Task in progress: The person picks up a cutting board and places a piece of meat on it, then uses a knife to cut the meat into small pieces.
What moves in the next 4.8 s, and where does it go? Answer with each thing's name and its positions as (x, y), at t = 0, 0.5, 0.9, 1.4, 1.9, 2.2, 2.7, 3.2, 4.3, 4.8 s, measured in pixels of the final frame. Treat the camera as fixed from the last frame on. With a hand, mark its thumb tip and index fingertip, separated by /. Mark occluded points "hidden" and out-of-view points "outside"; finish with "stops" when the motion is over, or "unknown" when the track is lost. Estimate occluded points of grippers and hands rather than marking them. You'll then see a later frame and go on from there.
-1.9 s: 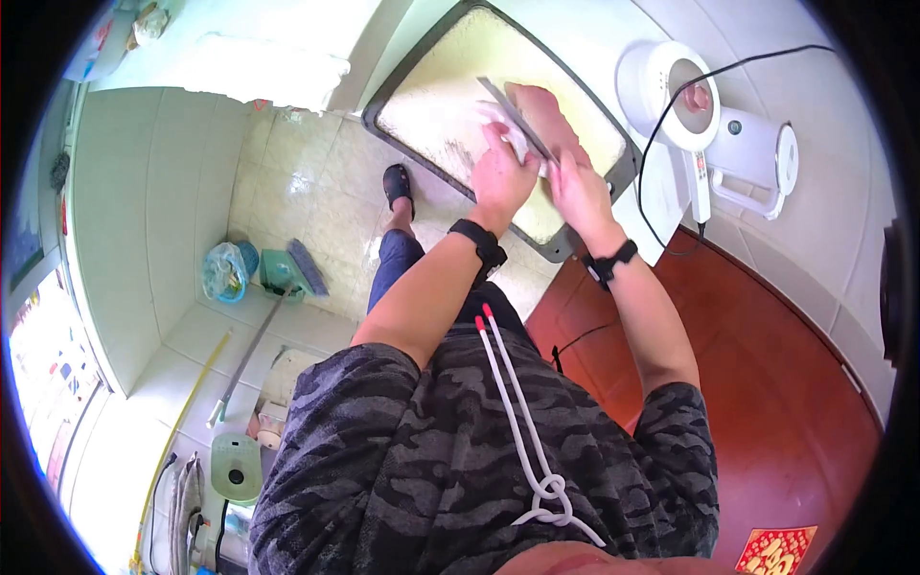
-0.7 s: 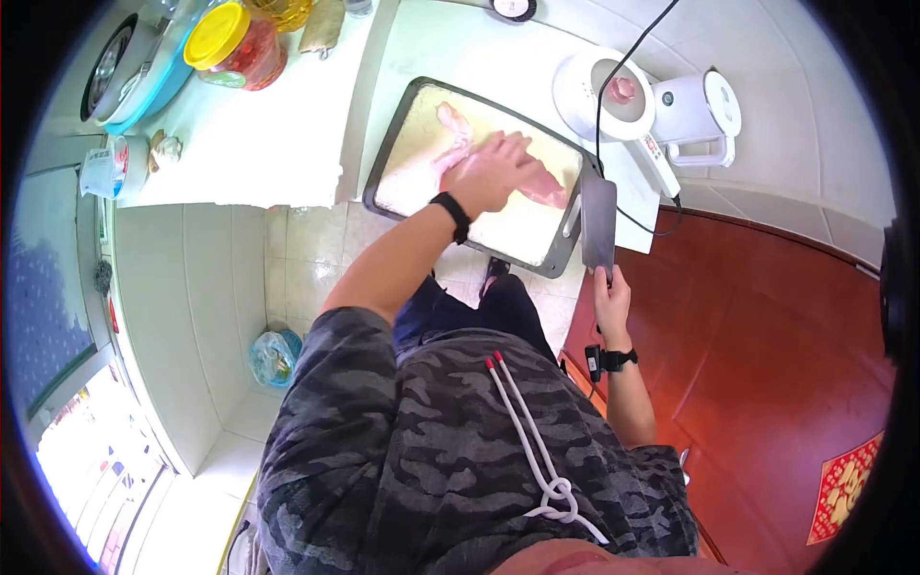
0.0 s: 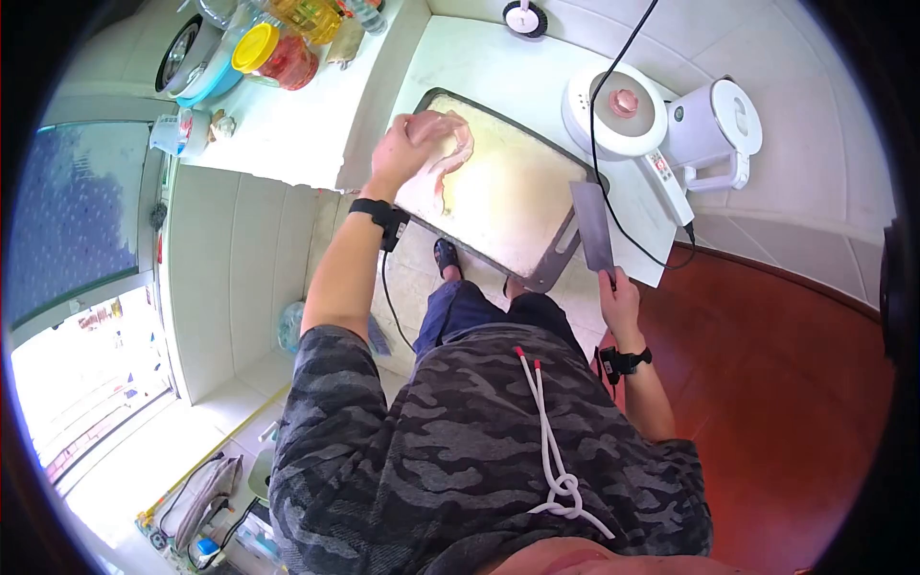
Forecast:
steel cleaver: (594, 231) (590, 231) (580, 221) (528, 154) (537, 181) (531, 163) (530, 168) (531, 174) (516, 152) (523, 163)
pale strip of fatty meat: (454, 158) (477, 161) (484, 179) (509, 169) (507, 166) (508, 163) (508, 164) (504, 165) stops
left hand: (434, 142)/(414, 123) (484, 154)/(475, 147) (483, 189)/(474, 172) (521, 169)/(518, 159) (521, 164)/(516, 158) (518, 165)/(516, 156) (518, 166)/(520, 158) (517, 165)/(516, 157) (512, 172)/(512, 164) (510, 170)/(509, 160)
right hand: (603, 273)/(606, 278) (603, 270)/(610, 277) (598, 265)/(600, 262) (554, 199)/(555, 182) (557, 229)/(562, 224) (553, 213)/(557, 209) (553, 220)/(556, 214) (551, 215)/(554, 214) (537, 201)/(539, 195) (544, 207)/(549, 204)

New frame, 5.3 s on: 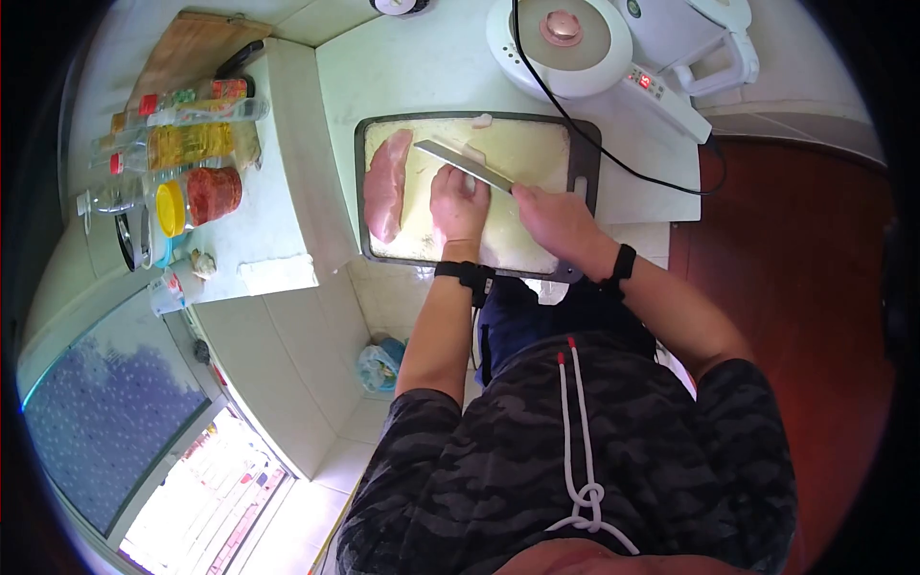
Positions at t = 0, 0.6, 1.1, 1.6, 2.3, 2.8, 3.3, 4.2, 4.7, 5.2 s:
steel cleaver: (470, 167) (475, 169) (484, 170) (452, 149) (499, 170) (496, 168) (475, 137) (483, 173) (490, 172) (492, 172)
right hand: (526, 204)/(525, 193) (528, 214)/(525, 192) (531, 212)/(534, 199) (500, 185)/(509, 181) (533, 210)/(542, 203) (535, 210)/(544, 205) (514, 179)/(523, 175) (534, 218)/(539, 211) stops

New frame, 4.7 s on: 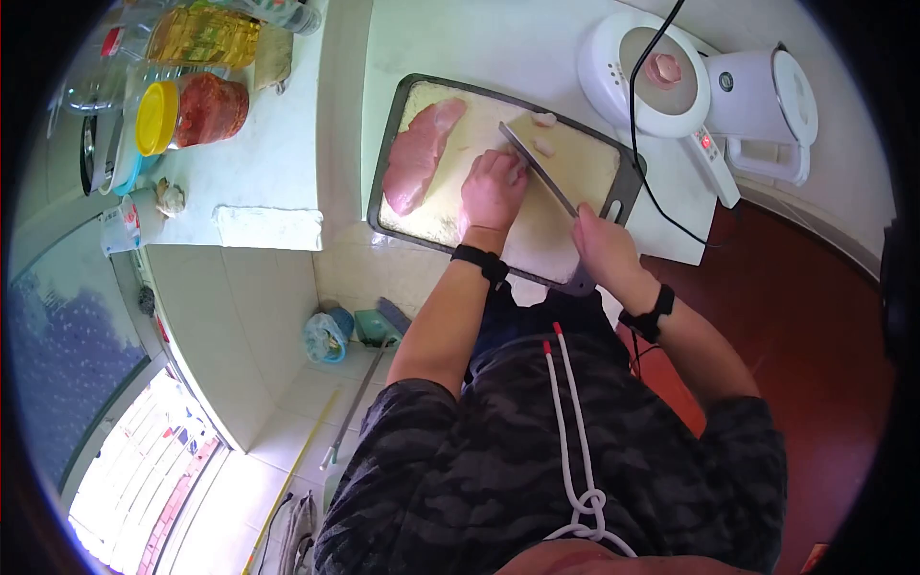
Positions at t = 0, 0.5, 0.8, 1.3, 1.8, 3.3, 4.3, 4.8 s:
steel cleaver: (542, 172) (542, 173) (499, 136) (510, 132) (517, 158) (543, 188) (534, 146) (518, 164)
right hand: (574, 225)/(582, 221) (571, 225)/(578, 221) (537, 186)/(543, 183) (548, 185)/(553, 180) (561, 212)/(564, 203) (570, 235)/(579, 231) (560, 193)/(569, 194) (557, 215)/(563, 214)

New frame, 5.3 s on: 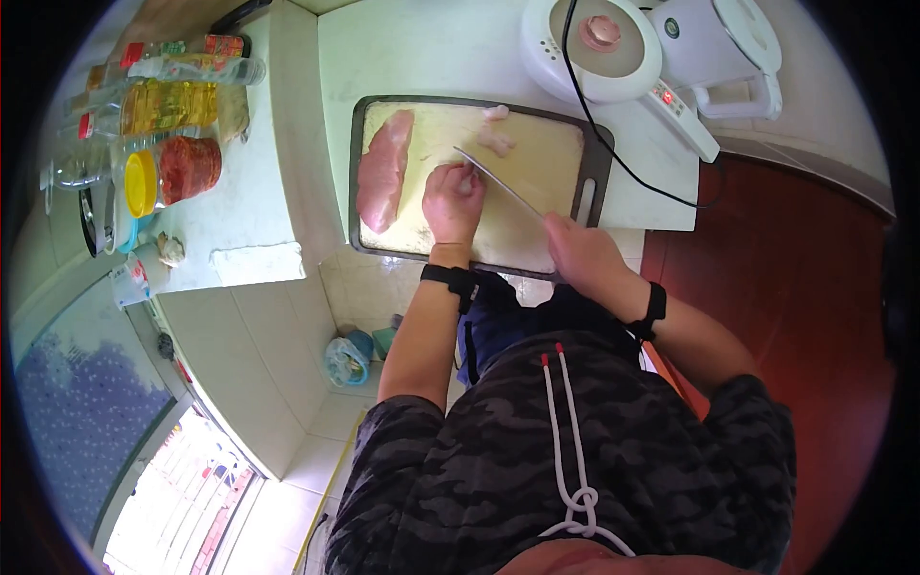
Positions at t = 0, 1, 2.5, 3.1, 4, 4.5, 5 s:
steel cleaver: (502, 184) (453, 143) (515, 156) (497, 153) (514, 181) (514, 178) (512, 174)
pale strip of fatty meat: (467, 180) (463, 182) (443, 169) (478, 172) (474, 178) stops
left hand: (473, 176)/(469, 171) (469, 178)/(465, 175) (450, 171)/(438, 156) (486, 169)/(484, 163) (481, 173)/(476, 169) stops
right hand: (551, 241)/(556, 230) (498, 187)/(506, 177) (552, 199)/(560, 196) (539, 203)/(543, 195) (550, 225)/(557, 212) (550, 223)/(559, 216) (551, 210)/(557, 202)

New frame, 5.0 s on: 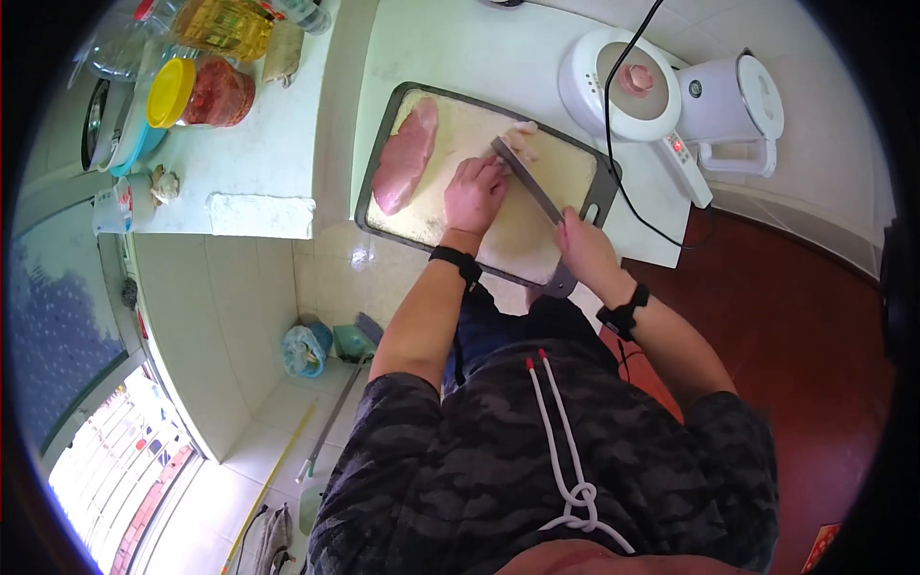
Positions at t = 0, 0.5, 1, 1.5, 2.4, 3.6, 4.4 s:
steel cleaver: (530, 184) (510, 168) (483, 148) (478, 142) (536, 165) (521, 190) (468, 144)
right hand: (560, 224)/(566, 218) (544, 211)/(550, 208) (521, 191)/(526, 184) (515, 190)/(522, 183) (564, 211)/(569, 205) (548, 234)/(557, 227) (507, 188)/(511, 178)

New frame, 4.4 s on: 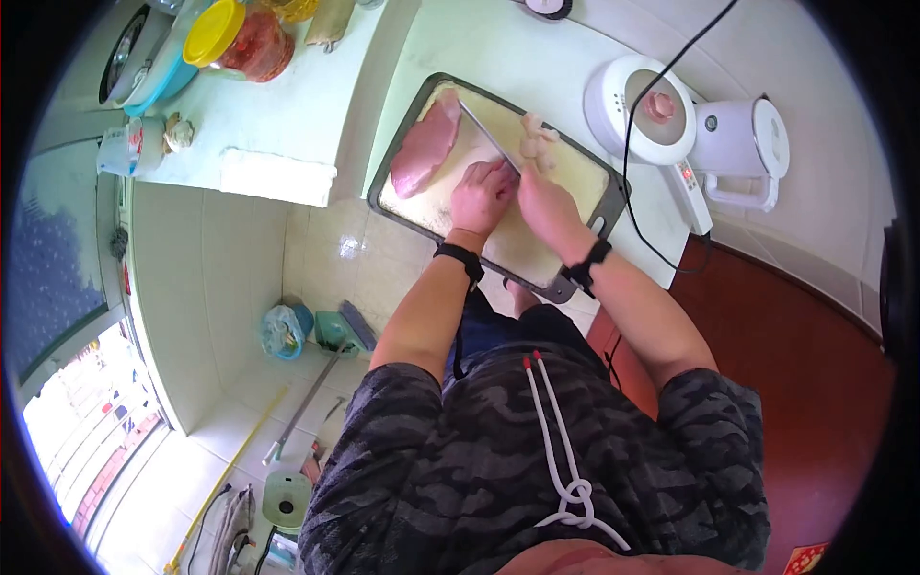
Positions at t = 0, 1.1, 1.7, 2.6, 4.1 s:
steel cleaver: (493, 141) (544, 168) (539, 195) (522, 168) (532, 165)
right hand: (524, 188)/(528, 180) (570, 220)/(573, 214) (569, 247)/(573, 238) (549, 215)/(555, 205) (557, 211)/(562, 210)

